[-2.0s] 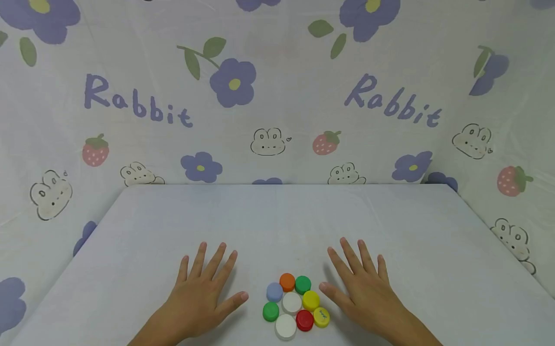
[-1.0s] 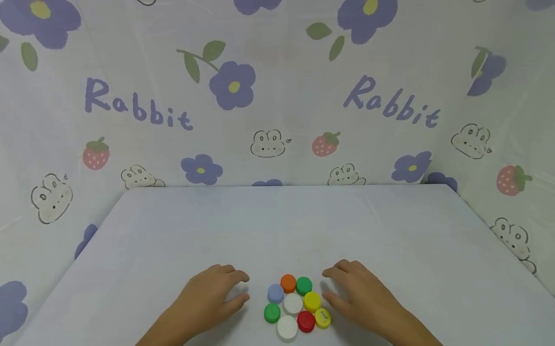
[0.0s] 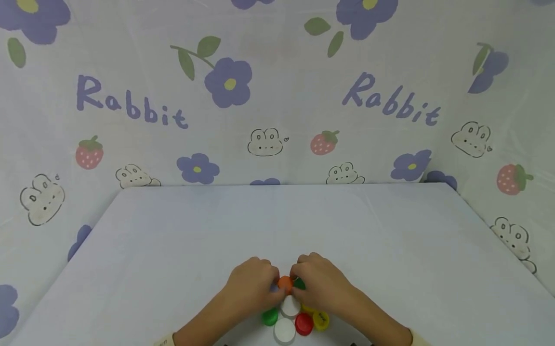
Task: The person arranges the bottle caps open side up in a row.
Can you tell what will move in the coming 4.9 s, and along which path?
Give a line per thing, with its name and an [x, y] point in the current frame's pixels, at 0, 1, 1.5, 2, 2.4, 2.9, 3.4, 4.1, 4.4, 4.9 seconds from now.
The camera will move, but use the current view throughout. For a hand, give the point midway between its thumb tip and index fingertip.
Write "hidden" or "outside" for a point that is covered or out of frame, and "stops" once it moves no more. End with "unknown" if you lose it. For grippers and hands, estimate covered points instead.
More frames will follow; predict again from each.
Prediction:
orange bottle cap: [285, 284] [283, 271] [279, 260] [282, 255] [277, 256] [270, 261] stops
left hand: [284, 278] [287, 266] [284, 258] [285, 249] [282, 252] [273, 256] [274, 259] [274, 258] [284, 264] [299, 278]
right hand: [296, 278] [290, 267] [282, 254] [286, 245] [284, 248] [280, 256] [280, 256] [283, 257] [302, 266] [309, 276]

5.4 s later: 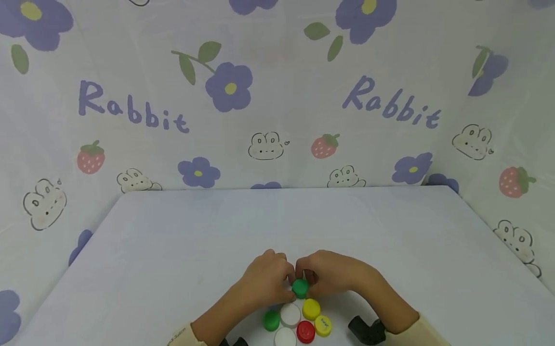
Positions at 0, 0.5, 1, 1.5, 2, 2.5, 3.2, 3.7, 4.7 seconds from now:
green bottle cap: [300, 287] [298, 280] [296, 271] [292, 267] [291, 264] stops
left hand: [298, 282] [298, 277] [295, 271] [297, 262] [293, 258] [290, 261] [287, 261] [296, 272] [309, 300]
right hand: [304, 281] [303, 273] [298, 265] [297, 261] [296, 258] [294, 260] [292, 258] [318, 276] [319, 295]

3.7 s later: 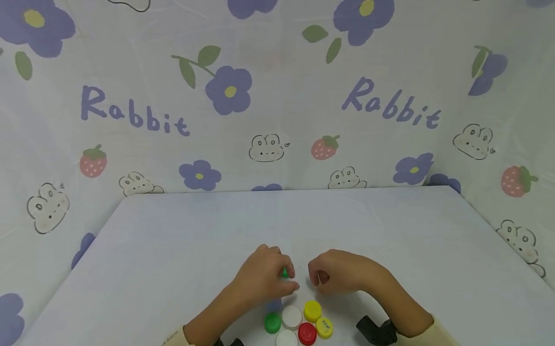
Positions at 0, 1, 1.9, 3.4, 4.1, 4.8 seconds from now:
plain yellow bottle cap: [312, 309] [313, 309] [308, 290] [300, 257] [302, 264] [302, 266]
left hand: [297, 273] [310, 302] [306, 284] [304, 252] [305, 259] [303, 260]
right hand: [319, 277] [320, 297] [313, 282] [305, 250] [307, 259] [306, 260]

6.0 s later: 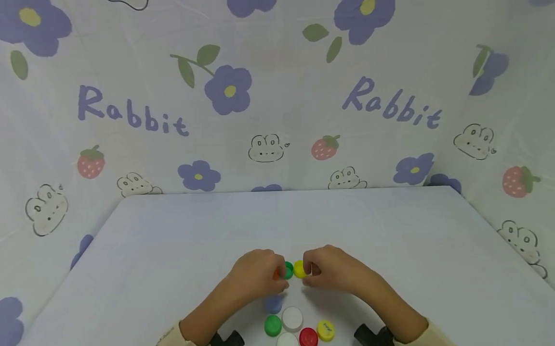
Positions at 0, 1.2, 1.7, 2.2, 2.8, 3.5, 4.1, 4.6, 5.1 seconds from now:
light blue bottle cap: [273, 305] [272, 305] [274, 297] [281, 283] [283, 273] [286, 271] [303, 267] [317, 263] [316, 268]
left hand: [288, 273] [268, 295] [271, 290] [280, 282] [285, 277] [289, 266] [305, 261] [316, 256] [314, 261]
right hand: [309, 270] [284, 299] [284, 288] [283, 275] [285, 266] [294, 264] [309, 260] [321, 258] [321, 262]

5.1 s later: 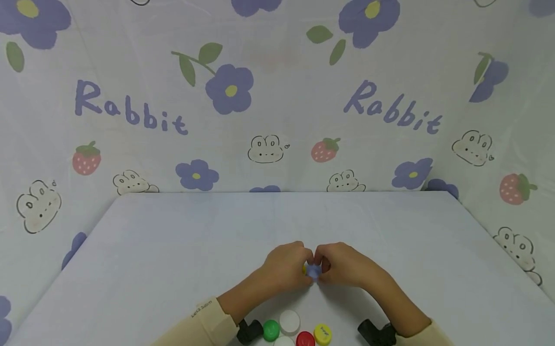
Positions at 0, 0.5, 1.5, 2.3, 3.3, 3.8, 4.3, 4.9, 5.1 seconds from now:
yellow bottle cap with print: [323, 334] [323, 334] [323, 334] [320, 331] [318, 324] [318, 315] [318, 305] [313, 274] [314, 272]
left hand: [313, 264] [309, 261] [317, 317] [317, 322] [318, 318] [319, 314] [312, 297] [310, 266] [313, 262]
right hand: [319, 265] [321, 265] [336, 314] [324, 321] [327, 313] [323, 304] [316, 286] [314, 270] [314, 267]

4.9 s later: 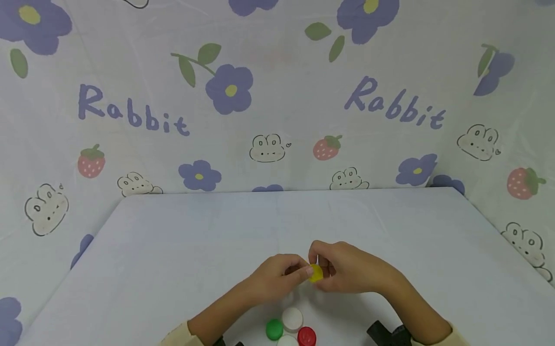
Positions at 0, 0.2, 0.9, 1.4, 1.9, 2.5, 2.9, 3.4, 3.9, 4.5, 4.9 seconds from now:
yellow bottle cap with print: [316, 273] [317, 271] [330, 269] stops
white bottle cap: [292, 319] [292, 319] [292, 319] [292, 319] [292, 319] [292, 319] [292, 319] [292, 319] [292, 318] [292, 313] [290, 303]
left hand: [313, 265] [315, 261] [324, 262] [330, 262] [328, 263] [316, 258] [291, 294] [288, 311] [288, 312] [288, 310] [288, 301]
right hand: [317, 268] [317, 265] [330, 263] [334, 263] [331, 264] [336, 264] [327, 293] [307, 310] [302, 312] [301, 309] [298, 297]

